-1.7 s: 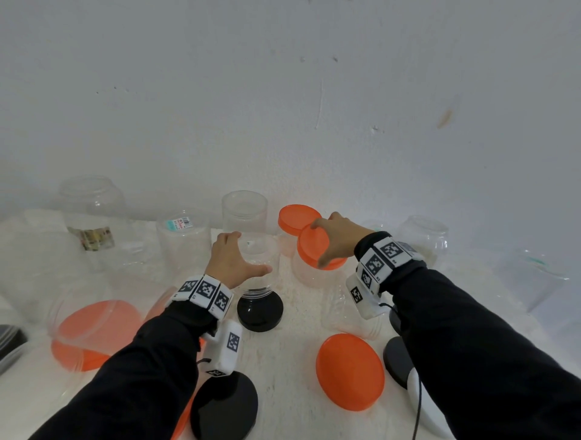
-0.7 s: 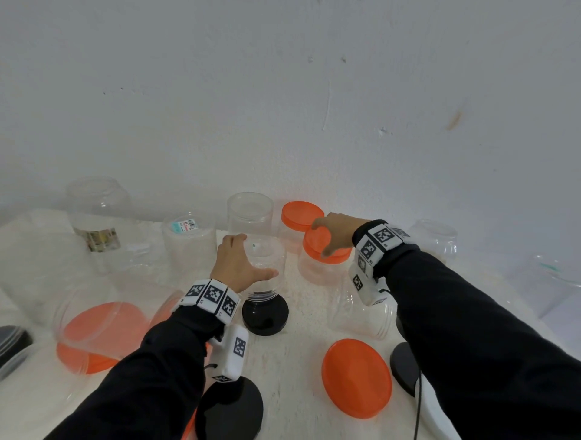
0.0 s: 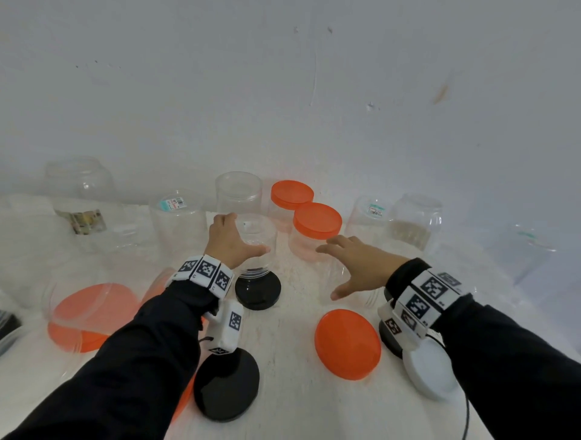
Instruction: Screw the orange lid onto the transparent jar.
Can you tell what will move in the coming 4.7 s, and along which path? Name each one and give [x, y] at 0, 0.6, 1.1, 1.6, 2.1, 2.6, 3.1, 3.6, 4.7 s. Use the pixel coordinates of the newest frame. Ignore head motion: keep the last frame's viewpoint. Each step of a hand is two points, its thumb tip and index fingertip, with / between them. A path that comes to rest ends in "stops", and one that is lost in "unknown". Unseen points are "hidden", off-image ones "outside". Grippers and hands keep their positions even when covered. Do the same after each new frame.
orange lid: [348, 344] [348, 344] [350, 343] [352, 347] [313, 328] [287, 341] [277, 336] [294, 329] [344, 332]
short wide clear jar: [352, 281] [356, 272] [401, 275] [425, 285] [406, 305] [376, 328] [345, 324] [340, 332] [349, 364]
left hand: [267, 246]/[234, 213] [299, 254]/[278, 214] [344, 368]/[351, 300] [352, 384]/[362, 316] [328, 378]/[311, 290] [314, 396]/[280, 299] [303, 388]/[272, 299] [322, 380]/[286, 292] [355, 395]/[308, 295]
right hand: [330, 297]/[315, 246] [363, 299]/[344, 232] [412, 312]/[397, 227] [443, 321]/[426, 246] [424, 342]/[421, 268] [383, 361]/[394, 290] [352, 368]/[367, 291] [344, 364]/[354, 308] [366, 379]/[352, 282]

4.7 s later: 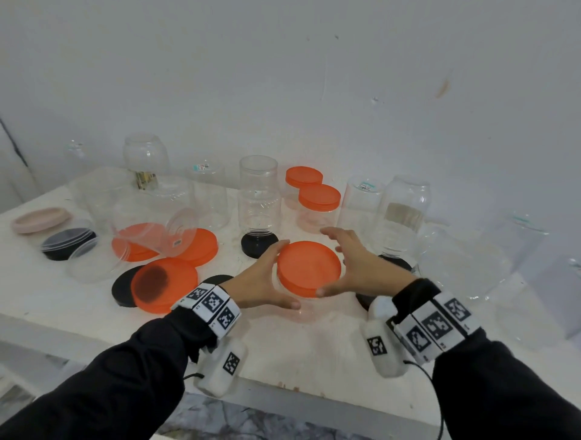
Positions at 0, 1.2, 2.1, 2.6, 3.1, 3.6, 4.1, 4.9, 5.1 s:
left hand: [305, 310]/[289, 242] [303, 307]/[309, 251] [293, 307]/[299, 256] [295, 307]/[299, 254] [300, 310]/[299, 257] [298, 309]/[296, 256] [296, 308]/[298, 254] [298, 308]/[295, 260] [296, 305]/[292, 258]
right hand: [313, 295]/[320, 229] [328, 297]/[272, 267] [318, 302]/[271, 267] [301, 304]/[272, 256] [308, 303]/[272, 262] [286, 293]/[276, 248] [289, 292]/[275, 248] [292, 295]/[281, 249] [298, 298]/[284, 253]

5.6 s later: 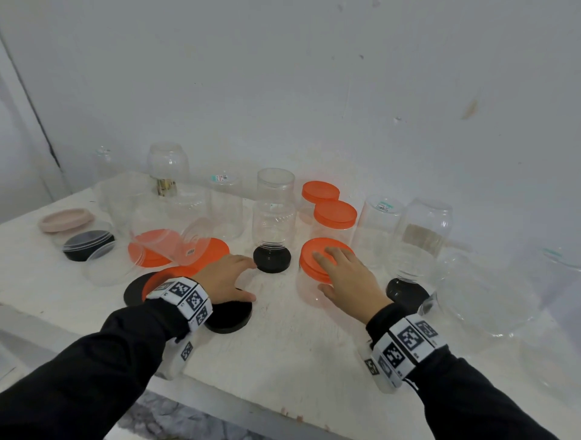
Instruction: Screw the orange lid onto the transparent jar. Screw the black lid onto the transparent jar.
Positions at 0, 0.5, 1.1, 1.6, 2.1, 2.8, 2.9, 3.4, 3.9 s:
closed clear jar with orange lid: [333, 223] [333, 223] [350, 209] stops
orange lid: [325, 259] [327, 232] [325, 215] stops
short wide clear jar: [321, 279] [324, 253] [324, 236] stops
black lid: [228, 315] [228, 315] [228, 315] [228, 315] [228, 315] [228, 315] [228, 315] [233, 318] [232, 295]
tall slim clear jar with sticker: [376, 230] [376, 230] [376, 230] [376, 230] [376, 230] [366, 232] [364, 232] [338, 250] [327, 259]
left hand: [258, 294]/[258, 261] [256, 299]/[257, 273] [257, 300]/[257, 274] [257, 300]/[258, 273] [257, 300]/[257, 274] [259, 299]/[259, 273] [259, 298]/[260, 272] [239, 345]/[258, 299] [240, 312]/[247, 265]
right hand: [317, 281]/[313, 247] [319, 253]/[318, 224] [320, 236]/[322, 210] [319, 234]/[322, 206] [354, 219]/[365, 194] [362, 232]/[354, 203] [360, 237]/[351, 200] [359, 261]/[354, 223] [329, 285]/[355, 254]

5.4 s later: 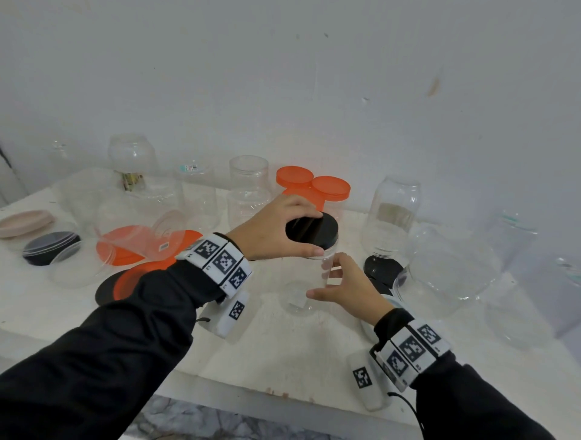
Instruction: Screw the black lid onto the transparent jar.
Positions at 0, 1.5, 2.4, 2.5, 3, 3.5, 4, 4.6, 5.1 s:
left hand: [322, 252]/[324, 216] [319, 269]/[311, 226] [320, 270]/[310, 227] [322, 271]/[310, 228] [321, 272]/[307, 228] [320, 271]/[308, 227] [321, 271]/[307, 225] [321, 272]/[309, 228] [319, 272]/[309, 232]
right hand: [305, 291]/[323, 264] [317, 257]/[281, 220] [305, 259]/[278, 223] [297, 252]/[283, 222] [297, 254]/[283, 223] [284, 245]/[293, 223] [280, 245]/[291, 221] [282, 247]/[295, 223] [297, 260]/[278, 223]

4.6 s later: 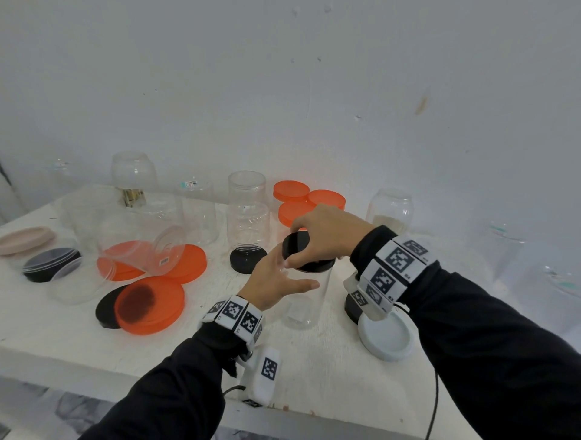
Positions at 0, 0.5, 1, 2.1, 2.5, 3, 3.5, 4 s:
black lid: [308, 251] [306, 251] [314, 251] [393, 148] [375, 166] [369, 178] stops
tall slim clear jar with sticker: [304, 290] [303, 290] [307, 291] [373, 173] [364, 191] [359, 203] stops
left hand: [319, 284]/[307, 240] [317, 284]/[307, 244] [325, 285]/[311, 242] [319, 217]/[311, 214] stops
right hand: [281, 259]/[293, 236] [295, 272]/[276, 236] [299, 269]/[284, 233] [378, 156]/[383, 132] [367, 177]/[361, 159] [366, 189]/[356, 172] [363, 181]/[354, 165] [385, 173]/[375, 156]

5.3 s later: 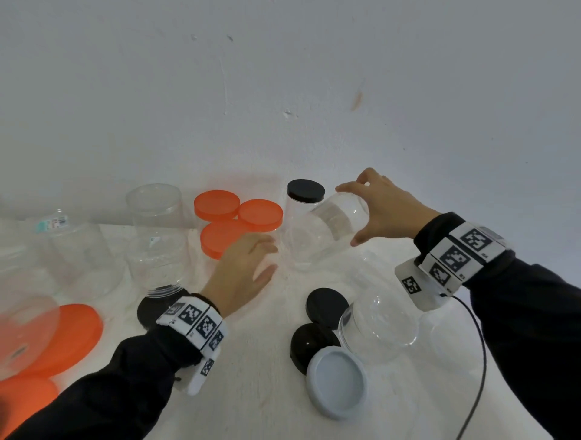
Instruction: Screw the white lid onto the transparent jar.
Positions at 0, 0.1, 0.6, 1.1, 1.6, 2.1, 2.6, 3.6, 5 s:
white lid: [337, 382] [337, 382] [332, 378] [274, 348] [113, 363] outside [61, 308] [91, 321] [92, 330]
large clear jar with label: [327, 228] [330, 224] [339, 217] [316, 221] [238, 300] [166, 331] [142, 341] [117, 361] [134, 357]
left hand: [276, 266]/[277, 254] [303, 308]/[307, 293] [335, 423]/[357, 357] [281, 401]/[288, 333] [115, 439]/[113, 336] outside [38, 373]/[54, 265] [76, 397]/[59, 270] [115, 385]/[112, 300]
right hand: [349, 243]/[336, 188] [350, 241]/[350, 184] [358, 262]/[378, 195] [333, 293]/[360, 227] [225, 371]/[253, 308] [150, 406]/[177, 333] [115, 401]/[144, 337] [104, 348]/[137, 245] [38, 384]/[66, 290]

